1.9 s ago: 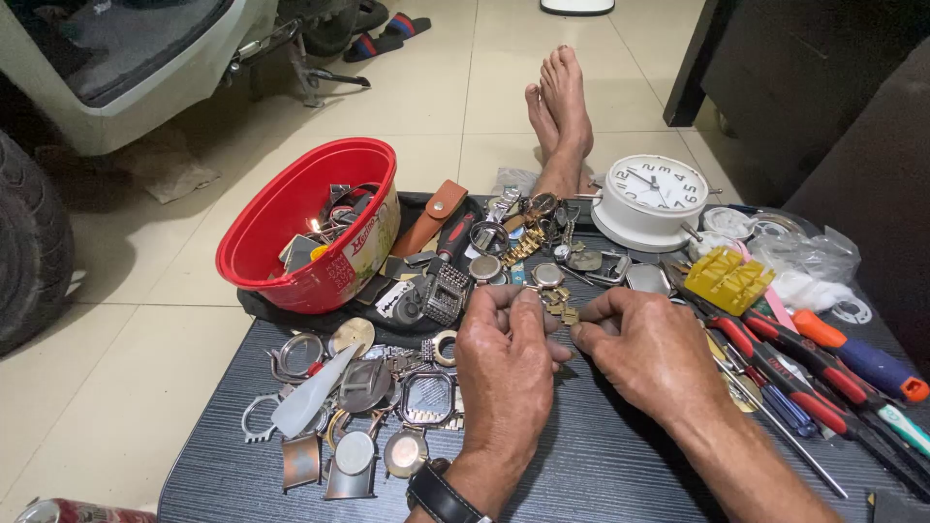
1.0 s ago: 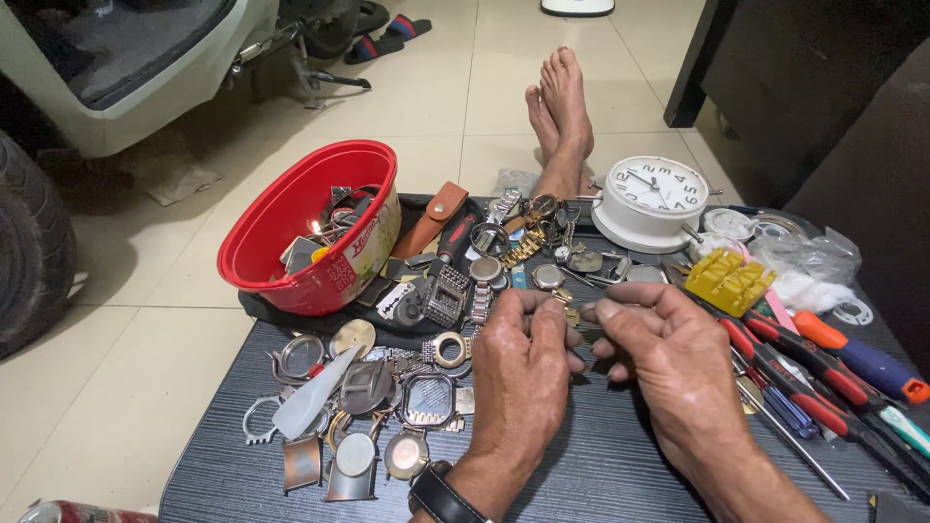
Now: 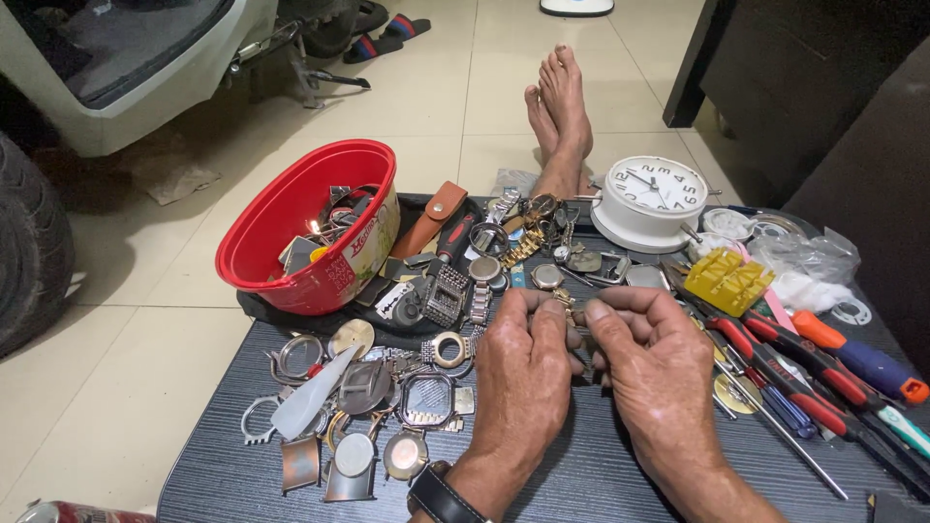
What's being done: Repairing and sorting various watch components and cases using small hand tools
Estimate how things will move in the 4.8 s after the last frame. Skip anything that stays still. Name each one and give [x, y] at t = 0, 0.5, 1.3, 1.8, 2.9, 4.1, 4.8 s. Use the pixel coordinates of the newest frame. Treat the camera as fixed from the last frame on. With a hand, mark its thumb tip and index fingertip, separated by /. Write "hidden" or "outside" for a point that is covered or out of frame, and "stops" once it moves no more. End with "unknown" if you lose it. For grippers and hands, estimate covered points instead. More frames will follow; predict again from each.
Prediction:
left hand: [553, 309]/[567, 319] [557, 310]/[568, 320] [559, 309]/[570, 322] [553, 309]/[565, 319] [519, 296]/[530, 300] stops
right hand: [594, 317]/[595, 305] [591, 321]/[597, 305] [593, 322]/[599, 306] [591, 323]/[595, 306] [602, 354]/[586, 342] [598, 339]/[601, 352] [586, 368]/[574, 352]

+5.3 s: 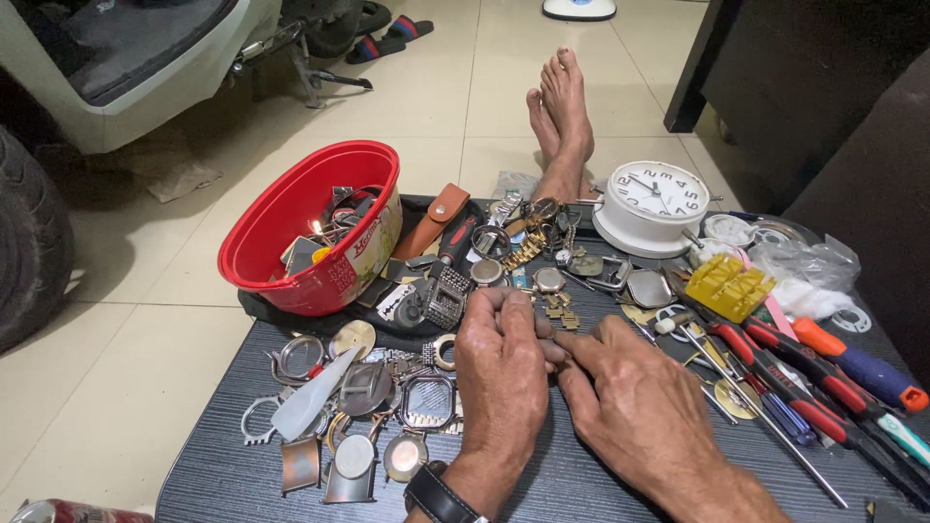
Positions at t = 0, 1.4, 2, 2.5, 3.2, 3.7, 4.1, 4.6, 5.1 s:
left hand: [519, 299]/[532, 305] [565, 317]/[569, 326] [561, 313]/[567, 325] [556, 313]/[565, 326] stops
right hand: [571, 371]/[564, 357] [589, 325]/[576, 319] [599, 330]/[588, 308] [595, 332]/[589, 312] [586, 338]/[581, 317] stops

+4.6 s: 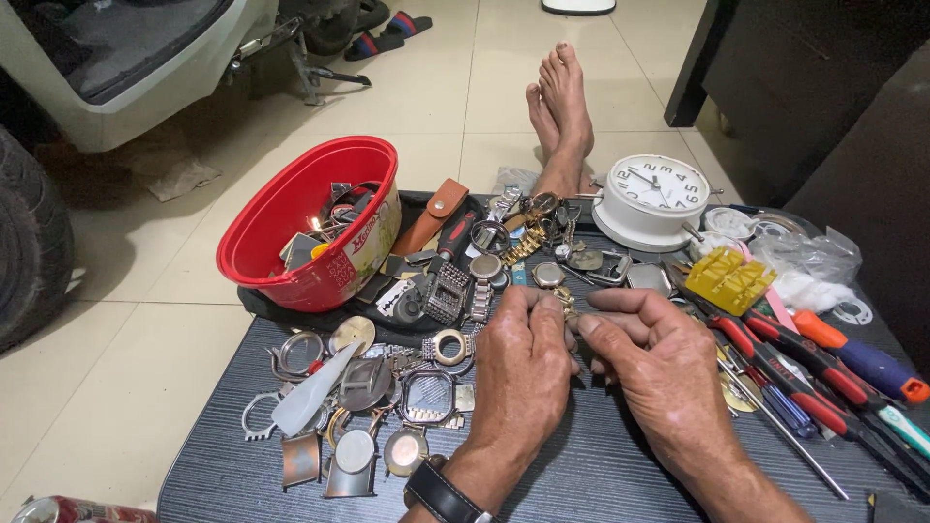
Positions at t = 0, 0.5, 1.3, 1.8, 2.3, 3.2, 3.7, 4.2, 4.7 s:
right hand: [590, 330]/[588, 308] [587, 332]/[585, 310] [607, 321]/[584, 289] [593, 319]/[591, 309] [577, 337]/[565, 336] [577, 321]/[568, 328] [583, 316]/[572, 325] stops

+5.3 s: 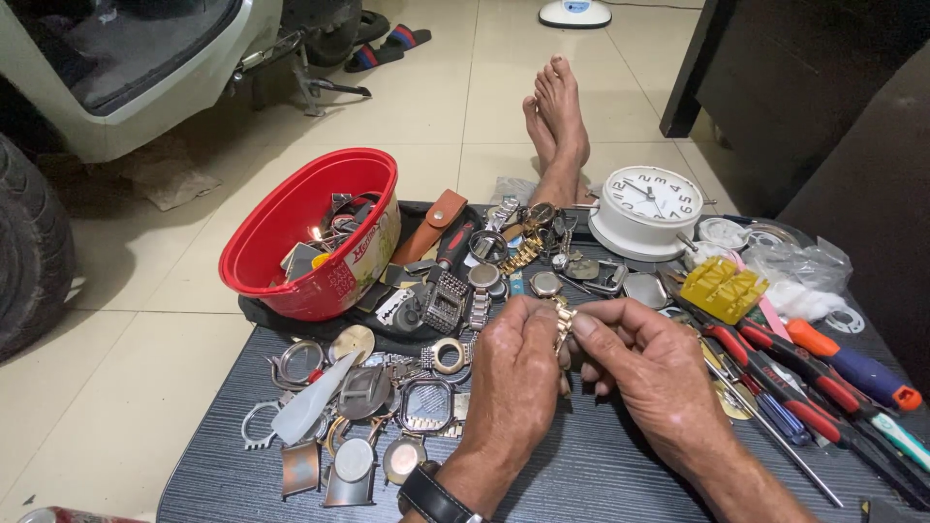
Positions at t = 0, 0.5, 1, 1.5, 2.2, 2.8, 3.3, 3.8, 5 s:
gold watch case with link band: [562, 324] [570, 311] [586, 332] [602, 354] stops
small metal watchmaker's hammer: [751, 413] [751, 413] [751, 413] [700, 385] [664, 361] [662, 353] [649, 373] [648, 370] [661, 356]
left hand: [547, 312]/[569, 330] [560, 319]/[575, 332] [585, 337]/[588, 343] [602, 362]/[599, 355] [600, 371]/[595, 367] [601, 370]/[587, 373] stops
right hand: [583, 329]/[572, 325] [584, 325]/[569, 308] [602, 332]/[600, 337] [716, 370]/[746, 391] [684, 398]/[700, 392] [686, 391]/[695, 382] [669, 406]/[680, 402] [667, 405]/[674, 400] [674, 393]/[685, 392]

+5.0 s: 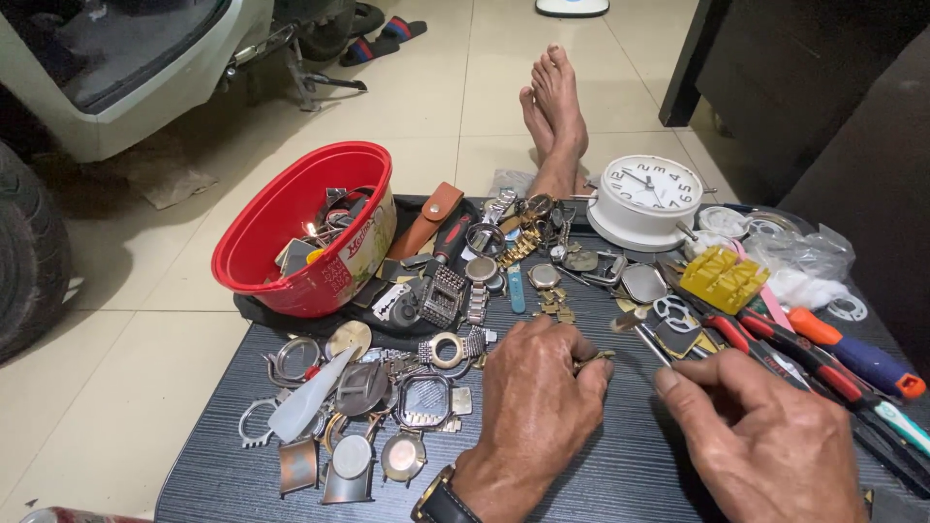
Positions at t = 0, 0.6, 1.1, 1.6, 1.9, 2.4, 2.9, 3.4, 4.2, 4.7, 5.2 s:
gold watch case with link band: [599, 357] [598, 357] [601, 364] [600, 348] [599, 346] [600, 347] [600, 350] [600, 339] [580, 313] [610, 337] [604, 338]
small metal watchmaker's hammer: [658, 353] [652, 354] [670, 339] [660, 326] [653, 343] [648, 349] [659, 329] [651, 333] [667, 356] [760, 429] [760, 429]
left hand: [600, 368]/[583, 374] [599, 369]/[583, 378] [613, 368]/[601, 369] [595, 356]/[589, 357] [592, 358]/[583, 354] [595, 360]/[590, 357] [594, 363]/[590, 361] [593, 347]/[585, 354] [576, 323]/[584, 333] [594, 329]/[601, 348] [611, 359]/[602, 338]
right hand: [672, 390]/[683, 389] [669, 393]/[673, 400] [633, 355]/[620, 355] [636, 326]/[621, 363] [664, 371]/[654, 385] [662, 386]/[660, 396] [673, 365]/[667, 369] [663, 365]/[672, 368] [692, 363]/[697, 346] [627, 342]/[616, 328] [633, 342]/[618, 315]

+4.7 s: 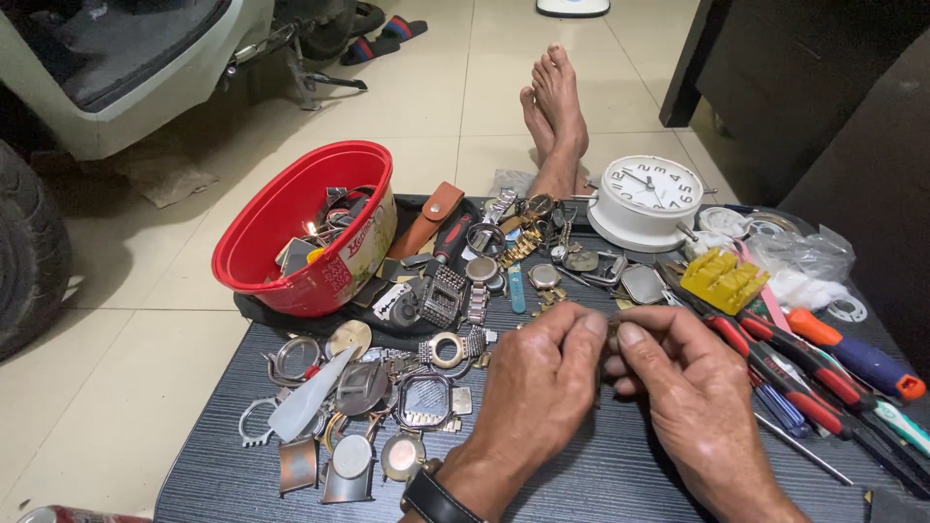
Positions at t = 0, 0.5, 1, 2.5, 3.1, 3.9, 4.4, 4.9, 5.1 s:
gold watch case with link band: [610, 334] [604, 335] [603, 342] [523, 318] [546, 313] [547, 346] [515, 328] [498, 328] [500, 326]
short gold watch band piece: [551, 298] [551, 298] [551, 298] [551, 298] [551, 298] [551, 298] [551, 298] [551, 307] [538, 319]
left hand: [594, 326]/[601, 345] [611, 355]/[602, 335] [630, 365]/[610, 325] [503, 292]/[506, 280] [508, 282]/[513, 250] [554, 343]/[560, 346] [521, 325]/[536, 326] [495, 314]/[513, 312] [502, 315]/[516, 314]
right hand: [628, 339]/[616, 325] [633, 339]/[619, 312] [652, 320]/[646, 304] [578, 322]/[575, 282] [558, 358]/[549, 325] [585, 327]/[567, 340] [580, 336]/[592, 316] [565, 334]/[561, 326] [542, 339]/[543, 312]

